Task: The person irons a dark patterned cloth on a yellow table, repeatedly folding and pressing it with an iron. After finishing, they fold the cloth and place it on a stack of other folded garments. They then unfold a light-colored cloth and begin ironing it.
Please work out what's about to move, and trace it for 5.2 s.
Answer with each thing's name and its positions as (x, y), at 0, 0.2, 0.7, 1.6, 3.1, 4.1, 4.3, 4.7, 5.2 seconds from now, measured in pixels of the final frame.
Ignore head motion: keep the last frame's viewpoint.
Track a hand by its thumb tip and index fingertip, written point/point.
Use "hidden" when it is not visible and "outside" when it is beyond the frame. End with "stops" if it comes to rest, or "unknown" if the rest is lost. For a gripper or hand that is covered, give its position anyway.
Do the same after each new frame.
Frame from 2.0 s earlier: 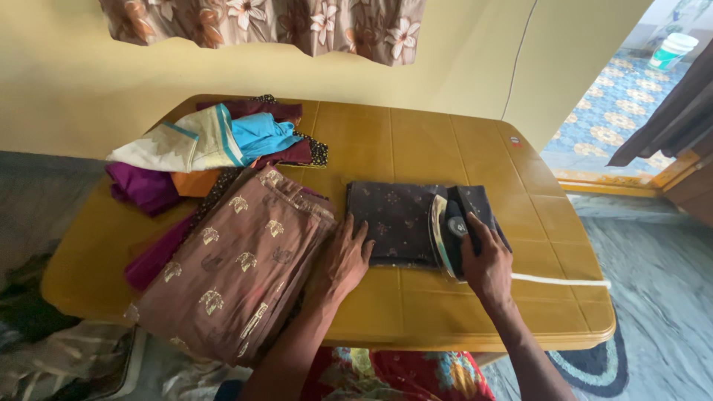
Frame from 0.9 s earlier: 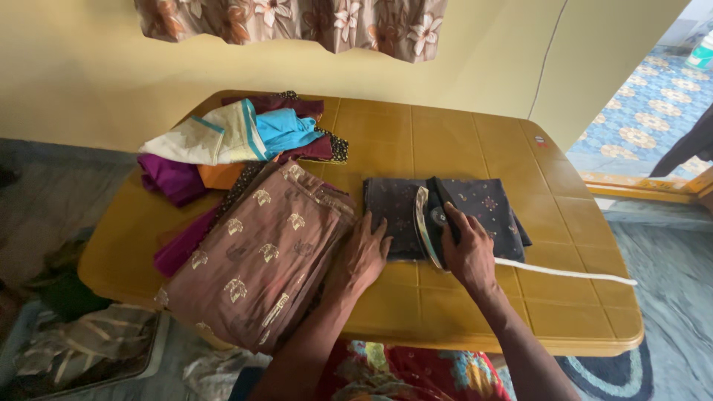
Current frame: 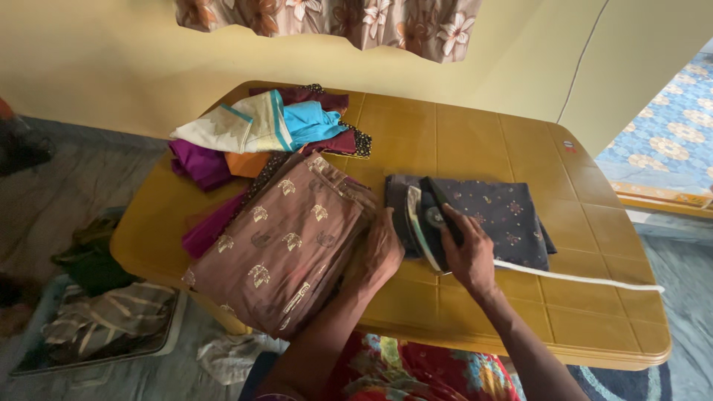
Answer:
black electric iron with white cord: (430, 223) (411, 215) (405, 194) (481, 189) (529, 220) (478, 200) (458, 221) (412, 197) (413, 193)
left hand: (391, 244)/(384, 229) (392, 234)/(386, 217) (392, 237)/(388, 209) (388, 245)/(411, 221) (390, 244)/(410, 220) (394, 237)/(390, 213) (396, 233)/(388, 212) (396, 243)/(383, 206) (394, 232)/(385, 196)
right hand: (445, 226)/(447, 204) (426, 220)/(427, 196) (416, 202)/(418, 177) (491, 190)/(497, 171) (541, 221)/(550, 207) (489, 199)/(496, 182) (472, 223)/(477, 203) (425, 199)/(426, 177) (427, 194)/(429, 174)

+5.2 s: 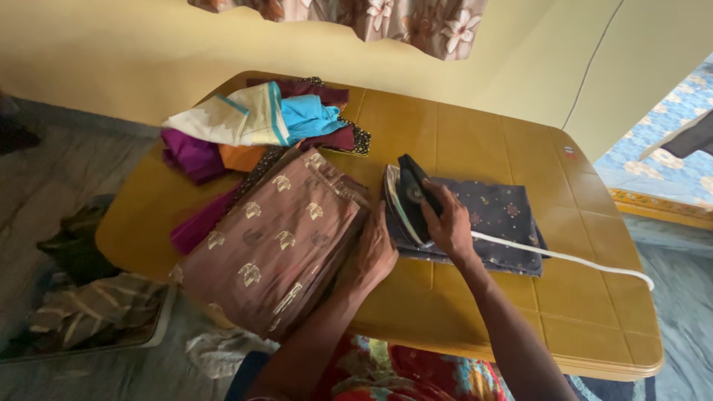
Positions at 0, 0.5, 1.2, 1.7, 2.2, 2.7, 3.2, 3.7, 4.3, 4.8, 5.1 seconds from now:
black electric iron with white cord: (411, 200) (399, 209) (424, 222) (451, 195) (476, 215) (525, 222) (526, 214) (527, 250) (485, 191) (457, 221) (437, 186)
left hand: (390, 240)/(382, 202) (390, 243)/(388, 215) (382, 243)/(389, 218) (385, 243)/(395, 237) (386, 247)/(398, 234) (384, 247)/(400, 233) (386, 245)/(402, 237) (386, 245)/(399, 233) (386, 244)/(402, 232) (383, 243)/(396, 234) (387, 247)/(387, 250)
right hand: (425, 202)/(428, 182) (415, 212)/(416, 189) (439, 229)/(442, 208) (461, 197)/(466, 177) (489, 217)/(495, 196) (539, 224)/(545, 207) (537, 214)/(544, 200) (541, 253)/(549, 236) (495, 192)/(502, 175) (470, 225)/(473, 205) (447, 188)/(451, 169)

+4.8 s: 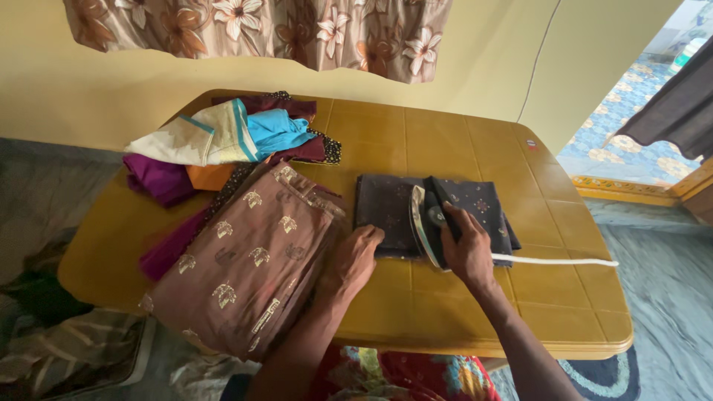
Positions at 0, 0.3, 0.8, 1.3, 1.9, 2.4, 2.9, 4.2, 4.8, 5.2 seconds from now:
black electric iron with white cord: (433, 222) (412, 187) (398, 219) (363, 192) (429, 231) (541, 237) (584, 248) stops
dark patterned cloth: (432, 217) (432, 217) (432, 217) (432, 217) (432, 217) (432, 217) (432, 217) (419, 234) (440, 216) (429, 184)
left hand: (364, 249)/(377, 239) (369, 252)/(369, 255) (366, 244)/(368, 235) (365, 250)/(362, 226) (363, 242)/(368, 239) (361, 248)/(367, 244) (377, 252)/(379, 236) (449, 239)/(448, 231) (423, 120)/(420, 113) (483, 69)/(507, 54)
right hand: (446, 225)/(448, 204) (422, 190)/(425, 171) (413, 218)/(415, 201) (378, 199)/(375, 176) (445, 237)/(444, 216) (552, 236)/(558, 220) (538, 245)/(544, 235) (472, 275)/(512, 254) (497, 270)/(500, 258) (443, 274)/(440, 262)

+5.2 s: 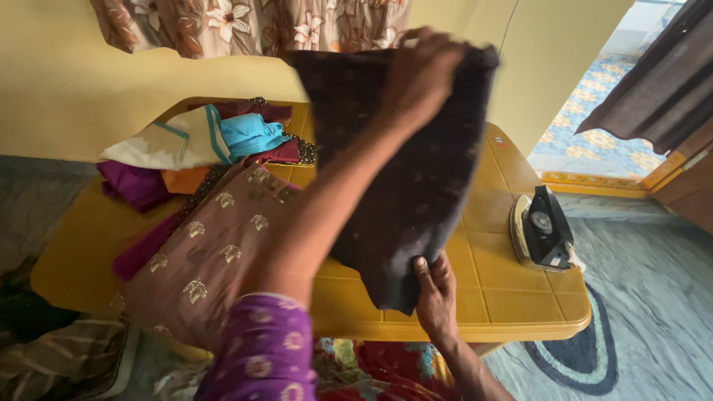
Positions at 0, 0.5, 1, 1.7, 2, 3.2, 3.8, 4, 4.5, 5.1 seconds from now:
black electric iron with white cord: (541, 228) (541, 228) (541, 228) (541, 228) (541, 228) (548, 226) (552, 227) (558, 201) (452, 239) (435, 232)
dark patterned cloth: (399, 173) (433, 223) (434, 222) (418, 212) (423, 222) stops
left hand: (443, 63)/(463, 48) (467, 196)/(476, 182) (374, 217)/(355, 194) (389, 224)/(386, 204) (392, 229)/(395, 210) (368, 249)/(359, 226) (371, 246)/(363, 223) (370, 248)/(363, 224) (370, 249)/(365, 227) (371, 256)/(375, 234)
right hand: (417, 258)/(414, 247) (412, 277)/(399, 281) (425, 250)/(425, 232) (430, 225)/(444, 201) (434, 242)/(453, 215) (544, 242)/(576, 217) (562, 212)/(560, 218) (564, 215)/(568, 217) (465, 231)/(471, 220) (454, 235)/(454, 209)

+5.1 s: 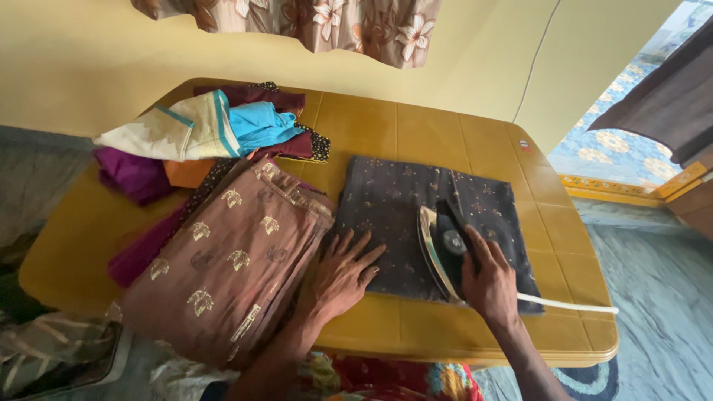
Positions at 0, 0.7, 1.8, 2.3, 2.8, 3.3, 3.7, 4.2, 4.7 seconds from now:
black electric iron with white cord: (448, 250) (451, 228) (400, 208) (466, 254) (484, 192) (515, 267) (515, 215) (508, 214) (443, 263)
left hand: (375, 270)/(381, 245) (374, 269)/(382, 245) (360, 250)/(358, 240) (358, 259)/(356, 243) (358, 257)/(355, 241) (356, 257)/(355, 241) (358, 254)/(357, 239) (358, 253)/(358, 239) (348, 255)/(353, 236)
right hand: (468, 253)/(470, 225) (469, 232)/(468, 206) (412, 210)/(410, 184) (485, 259)/(485, 233) (495, 190)/(500, 171) (538, 272)/(540, 249) (534, 215)/(536, 196) (521, 213)/(526, 195) (463, 268)/(462, 242)

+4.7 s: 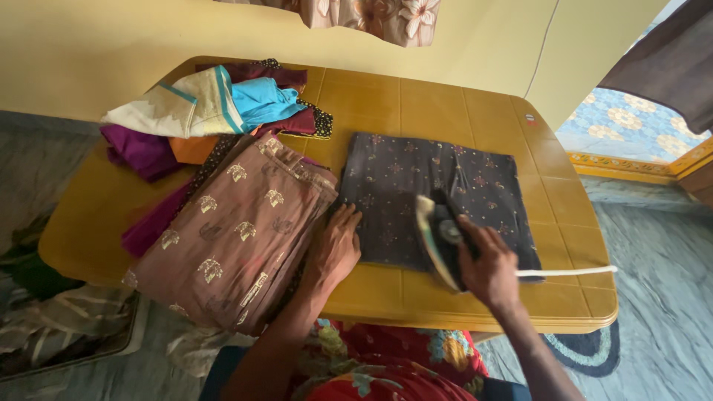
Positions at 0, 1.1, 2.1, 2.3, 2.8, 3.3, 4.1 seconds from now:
black electric iron with white cord: (444, 238) (459, 260) (487, 244) (422, 233) (378, 174) (369, 189) (354, 165)
left hand: (351, 232)/(356, 213) (343, 229)/(342, 203) (350, 237)/(354, 221) (346, 237)/(352, 221) (347, 236)/(350, 221) (344, 235)/(347, 226) (350, 243)/(350, 236)
right hand: (464, 242)/(464, 216) (484, 260)/(472, 236) (507, 245)/(510, 219) (445, 233)/(443, 206) (390, 168)/(390, 147) (381, 184)/(381, 162) (366, 160)/(362, 138)

